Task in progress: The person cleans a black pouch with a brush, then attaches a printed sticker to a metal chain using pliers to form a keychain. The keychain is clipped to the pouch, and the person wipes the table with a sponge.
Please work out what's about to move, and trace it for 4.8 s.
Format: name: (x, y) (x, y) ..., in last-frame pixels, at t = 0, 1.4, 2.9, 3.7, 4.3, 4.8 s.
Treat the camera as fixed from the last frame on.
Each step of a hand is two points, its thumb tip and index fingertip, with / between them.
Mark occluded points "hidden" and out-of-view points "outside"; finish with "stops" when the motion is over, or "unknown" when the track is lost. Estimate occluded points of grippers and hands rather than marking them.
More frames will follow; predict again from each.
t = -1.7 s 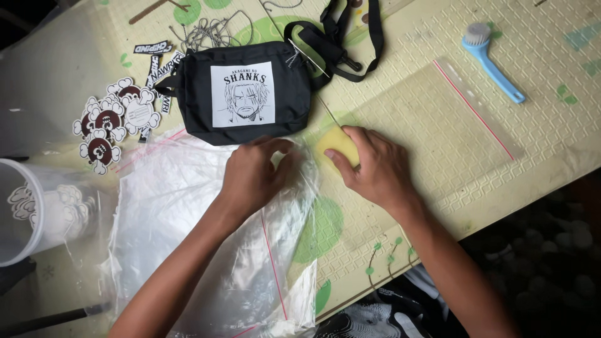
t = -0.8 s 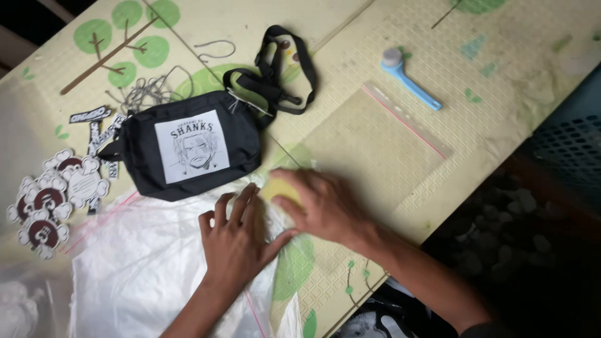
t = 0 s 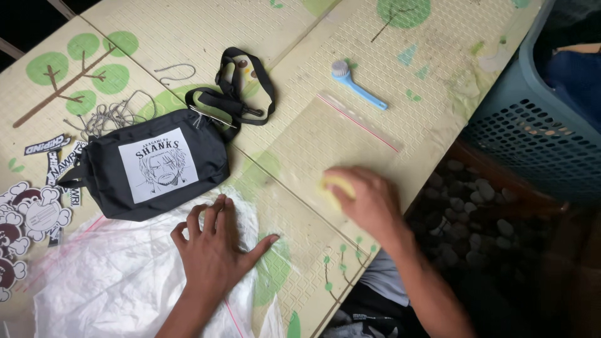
yellow sponge: (338, 188) (316, 182) (293, 122) (267, 163) (358, 167) (334, 195)
right hand: (337, 187)/(327, 173) (312, 187)/(317, 155) (290, 122)/(292, 104) (264, 164)/(252, 147) (357, 169)/(347, 154) (331, 192)/(324, 177)

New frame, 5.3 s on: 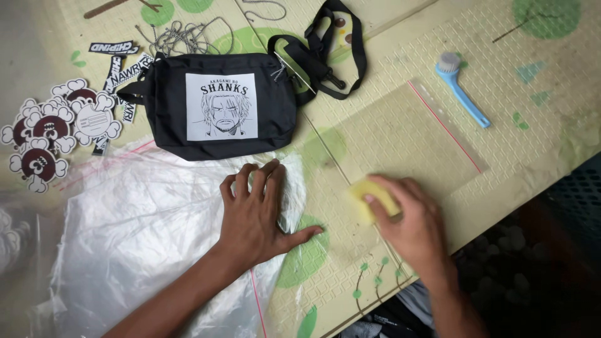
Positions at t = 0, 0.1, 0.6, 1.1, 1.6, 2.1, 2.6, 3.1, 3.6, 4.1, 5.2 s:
yellow sponge: (375, 199) (409, 182) (413, 222) (465, 234) (523, 248) (589, 264) (507, 232) (517, 235) (513, 228) (443, 209) (440, 217)
clear zip bag with red seal: (376, 173) (376, 173) (376, 173) (376, 173) (388, 169) (396, 196) (313, 153) (299, 156) (322, 188) (322, 190) (346, 192)
left hand: (321, 230)/(277, 169) (321, 230)/(277, 168) (299, 248)/(292, 208) (221, 197)/(262, 188) (352, 267)/(342, 233) (351, 239)/(319, 218) (263, 179)/(240, 184) (245, 186)/(225, 197) (291, 196)/(273, 199) (274, 196)/(250, 200) (276, 175)/(262, 175)
right hand: (369, 202)/(371, 176) (411, 181)/(414, 160) (418, 229)/(409, 206) outside/(236, 291) outside/(299, 329) outside (553, 216)/(505, 222) (571, 216)/(523, 228) (560, 217)/(525, 220) (426, 203)/(410, 183) (419, 214)/(424, 177)

